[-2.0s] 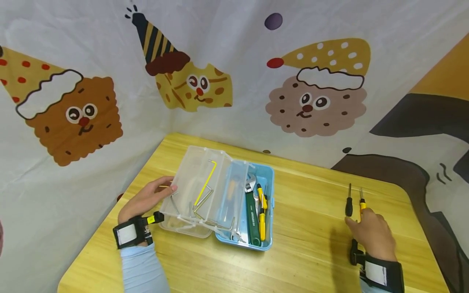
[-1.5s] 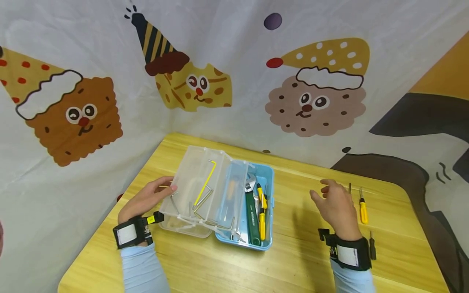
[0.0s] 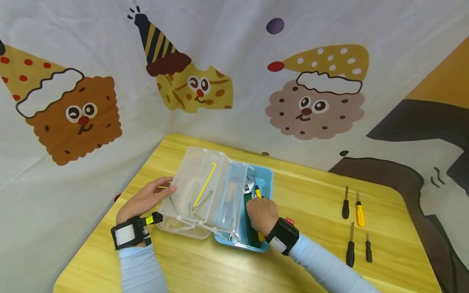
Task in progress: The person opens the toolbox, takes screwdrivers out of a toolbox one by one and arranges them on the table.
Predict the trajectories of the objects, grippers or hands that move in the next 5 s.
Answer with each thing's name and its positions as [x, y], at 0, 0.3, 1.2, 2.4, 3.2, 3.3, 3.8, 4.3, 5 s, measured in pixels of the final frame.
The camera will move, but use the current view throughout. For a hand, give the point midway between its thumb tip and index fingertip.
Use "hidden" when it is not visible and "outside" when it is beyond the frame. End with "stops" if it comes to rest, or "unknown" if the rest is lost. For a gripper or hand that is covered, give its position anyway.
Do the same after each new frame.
yellow-handled screwdriver: [261, 234] [258, 230] hidden [358, 176] [387, 212] [390, 216] hidden hidden [383, 250]
right hand: [256, 215] [253, 216] [260, 206] [364, 190] unknown

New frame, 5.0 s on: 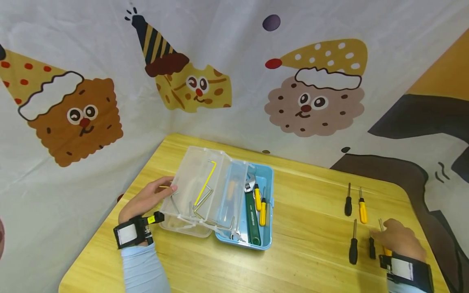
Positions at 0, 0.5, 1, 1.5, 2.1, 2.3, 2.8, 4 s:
yellow-handled screwdriver: [257, 194] [257, 194] [257, 194] [257, 194] hidden hidden hidden [349, 159]
right hand: [385, 234] [356, 205] [309, 181] [265, 183] [253, 190] [253, 189] [257, 182] [350, 166]

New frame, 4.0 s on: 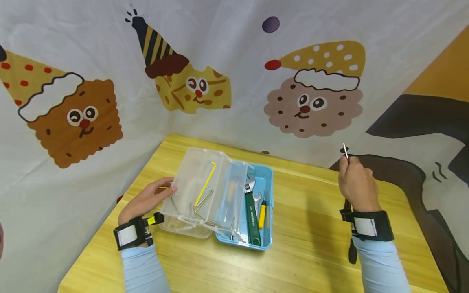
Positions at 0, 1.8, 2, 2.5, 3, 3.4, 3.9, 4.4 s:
yellow-handled screwdriver: [347, 159] hidden [395, 237] stops
yellow-handled screwdriver: [262, 212] [262, 212] [262, 212] [262, 212] [262, 212] [262, 212] [262, 212] [261, 222]

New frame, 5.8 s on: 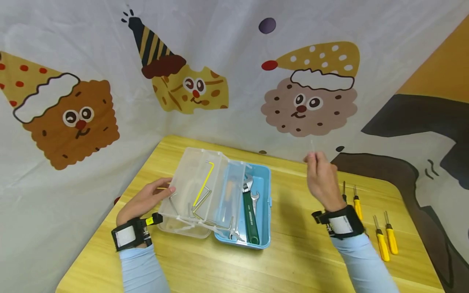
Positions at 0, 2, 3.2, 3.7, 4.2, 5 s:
yellow-handled screwdriver: [314, 155] hidden [365, 201] stops

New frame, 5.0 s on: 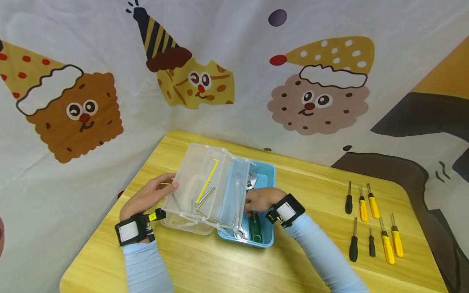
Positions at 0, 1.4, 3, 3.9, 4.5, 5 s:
yellow-handled screwdriver: hidden [348, 222] [347, 233] stops
right hand: [248, 213] [354, 231] [300, 201] [236, 199] [235, 211] [235, 218]

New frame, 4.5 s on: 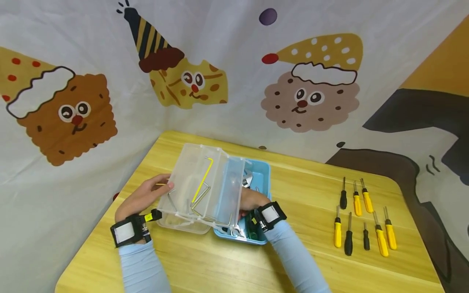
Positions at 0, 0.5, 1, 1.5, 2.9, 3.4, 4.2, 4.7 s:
black-handled screwdriver: hidden hidden hidden [262, 173] hidden hidden [406, 254] [406, 254]
left hand: [173, 181] [174, 181] [173, 181] [173, 181] [174, 181] [173, 181] [171, 181] [174, 191]
right hand: [231, 210] [231, 217] [232, 213] [261, 169] unknown

